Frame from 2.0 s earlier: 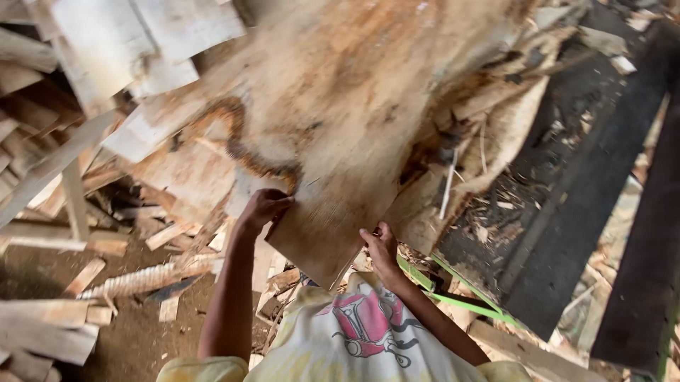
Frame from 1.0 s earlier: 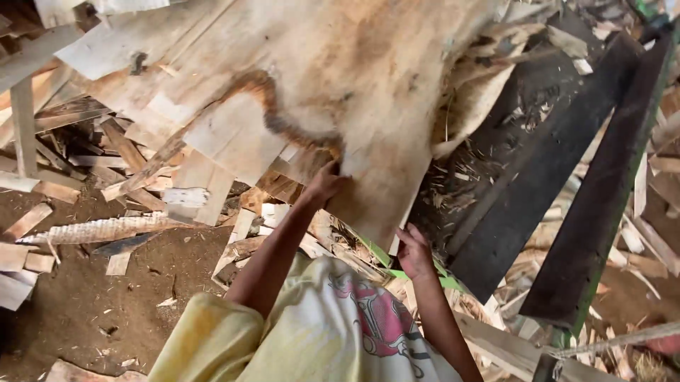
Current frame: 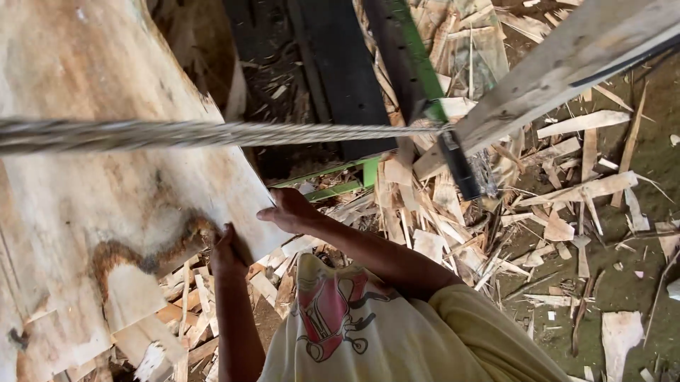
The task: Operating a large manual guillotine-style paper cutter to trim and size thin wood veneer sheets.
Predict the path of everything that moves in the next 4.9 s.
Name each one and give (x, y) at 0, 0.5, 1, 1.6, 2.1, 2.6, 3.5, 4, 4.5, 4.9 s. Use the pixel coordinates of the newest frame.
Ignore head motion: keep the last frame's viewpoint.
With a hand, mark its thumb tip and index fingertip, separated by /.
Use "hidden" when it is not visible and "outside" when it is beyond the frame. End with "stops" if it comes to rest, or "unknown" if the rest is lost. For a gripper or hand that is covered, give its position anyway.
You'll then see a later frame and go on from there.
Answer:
large notched wood veneer sheet: (96, 106) (101, 128) (101, 177) (60, 181) (99, 144) (165, 123) (159, 125) (153, 124) (151, 121) (149, 128)
left hand: (227, 225)/(223, 215) (219, 242)/(214, 233) (197, 250)/(206, 248) (184, 272)/(190, 272) (178, 266)/(203, 255) (110, 302)/(118, 302) (162, 256)/(174, 253) (182, 244)/(185, 241) (188, 244)/(192, 241) (187, 243)/(187, 243)
right hand: (257, 214)/(275, 186) (281, 215)/(285, 194) (310, 220)/(303, 209) (277, 210)/(283, 182) (321, 208)/(317, 194) (342, 213)/(342, 208) stops

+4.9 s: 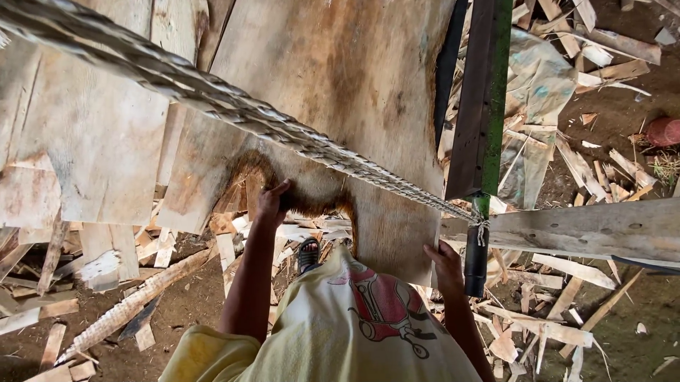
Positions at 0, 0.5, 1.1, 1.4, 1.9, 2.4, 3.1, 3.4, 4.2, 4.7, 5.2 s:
large notched wood veneer sheet: (329, 74) (327, 81) (328, 77) (334, 79) (337, 89) (337, 93) (334, 76) (328, 84) (352, 72) (343, 85) (336, 87)
green cutter blade arm with black handle: (481, 101) (481, 101) (481, 101) (481, 101) (481, 101) (481, 101) (481, 101) (498, 104) (487, 79) (474, 82) (466, 82)
left hand: (287, 181)/(285, 180) (285, 182)/(287, 181) (289, 178)/(292, 177) (290, 177)/(294, 177) (299, 171)/(311, 175) (301, 173)/(303, 176) (301, 184)/(294, 188) (297, 198)/(288, 205) (310, 168)/(311, 152) (302, 193)/(297, 181) (287, 179)/(292, 174)
right hand: (427, 246)/(424, 241) (424, 247)/(422, 241) (427, 246)/(425, 241) (432, 246)/(432, 241) (435, 248)/(433, 243) (439, 248)/(441, 238) (490, 249)/(462, 234) (467, 262)/(464, 240) (467, 261)/(470, 235) (459, 269)/(468, 250) (449, 278)/(459, 262)

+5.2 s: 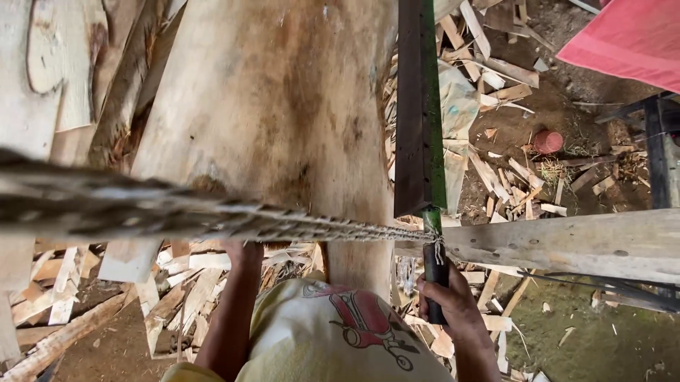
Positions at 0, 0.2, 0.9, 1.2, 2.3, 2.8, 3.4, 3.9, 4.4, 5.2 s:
large notched wood veneer sheet: (276, 106) (272, 108) (294, 104) (287, 98) (300, 64) (296, 66) (289, 96) (303, 94) (303, 95) (254, 106)
green cutter blade arm with black handle: (420, 106) (421, 108) (426, 113) (422, 111) (415, 117) (401, 115) (417, 88) stops
left hand: (238, 210)/(241, 203) (249, 208)/(245, 209) (262, 210)/(253, 203) (262, 197)/(253, 194) (282, 134)/(263, 136) (280, 134)/(266, 127) (275, 221)/(275, 215) (193, 226)/(171, 223) (192, 223)/(179, 206) (161, 270)/(133, 255)
right hand: (422, 284)/(426, 265) (420, 287)/(424, 273) (426, 298)/(429, 284) (427, 294)/(433, 278) (399, 271)/(412, 258) (373, 269)/(385, 260) (390, 253)/(397, 244) (395, 256)/(403, 243) (401, 262)/(403, 241) (368, 263)/(366, 254)

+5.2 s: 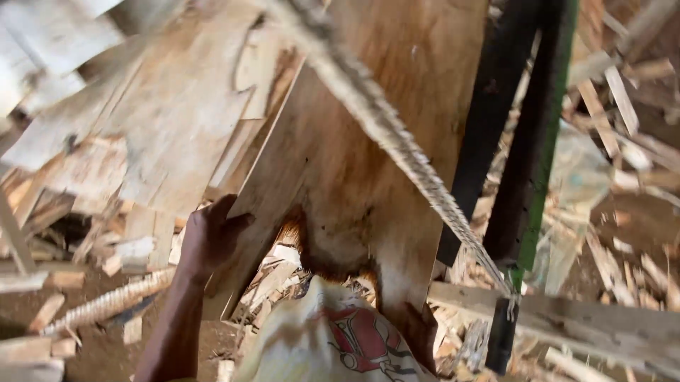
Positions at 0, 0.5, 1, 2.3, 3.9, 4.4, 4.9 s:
large notched wood veneer sheet: (372, 122) (232, 80) outside hidden hidden hidden hidden
green cutter blade arm with black handle: (537, 143) (537, 143) (537, 143) (537, 143) (670, 279) (639, 266) (616, 257)
long narrow veneer strip: hidden hidden hidden hidden (591, 273) (544, 245) (561, 257)
left hand: (251, 219)/(238, 198) (129, 280)/(119, 268) outside (327, 240)/(322, 208) outside unknown
right hand: (408, 307)/(410, 298) (386, 233)/(385, 223) (223, 36)/(218, 3) (352, 283)/(357, 272) (439, 315)/(450, 311) (442, 284)/(452, 294) (455, 297)/(458, 299)

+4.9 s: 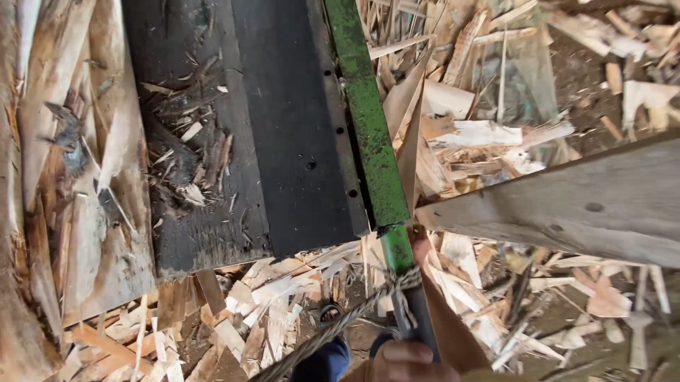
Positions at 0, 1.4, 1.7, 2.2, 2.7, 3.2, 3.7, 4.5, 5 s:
green cutter blade arm with black handle: (364, 111) (237, 134) (264, 146) (259, 146) (289, 141) (275, 135) (278, 125) (277, 119) (250, 64)
long narrow veneer strip: (409, 127) (115, 162) (163, 155) (163, 151) (144, 164) (3, 275) (143, 193) (60, 208) outside
left hand: (420, 331)/(388, 355) (259, 196)/(264, 194) (266, 180)/(256, 174) (266, 175)/(251, 171) (259, 193)/(258, 185) (100, 256)/(114, 237) (115, 162)/(140, 145) (167, 219)/(169, 209) (144, 351)/(144, 337)
right hand: (409, 227)/(414, 225) outside/(305, 369) (293, 378)/(320, 345) outside/(320, 363) (320, 342)/(338, 323) (308, 376)/(340, 349) (316, 357)/(342, 333) (315, 338)/(337, 323) (325, 310)/(341, 301)

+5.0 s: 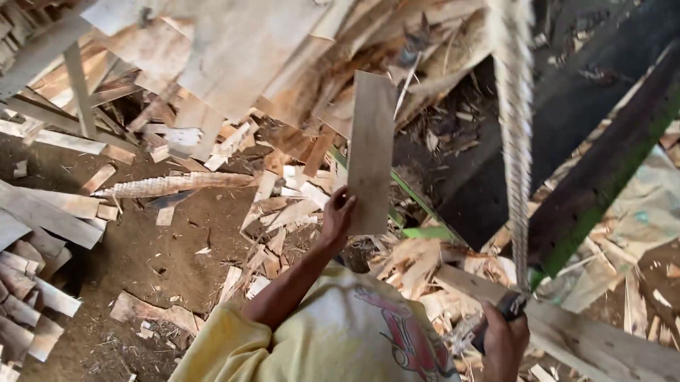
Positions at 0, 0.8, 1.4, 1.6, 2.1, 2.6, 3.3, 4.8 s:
green cutter blade arm with black handle: (606, 180) (578, 233) (640, 287) (639, 280) (654, 283) (672, 286) (590, 268) hidden
short tapered veneer offcut: hidden hidden hidden (633, 292) (633, 292) (633, 292) (538, 268) (663, 306)
left hand: (353, 195)/(348, 185) (418, 219)/(424, 216) outside outside unknown
right hand: (486, 301)/(493, 306) (485, 307)/(491, 309) (494, 330)/(499, 323) (509, 305)/(515, 301) (516, 271)/(524, 272) (475, 274)/(476, 274) (473, 265)/(474, 264) (528, 256)/(537, 262)

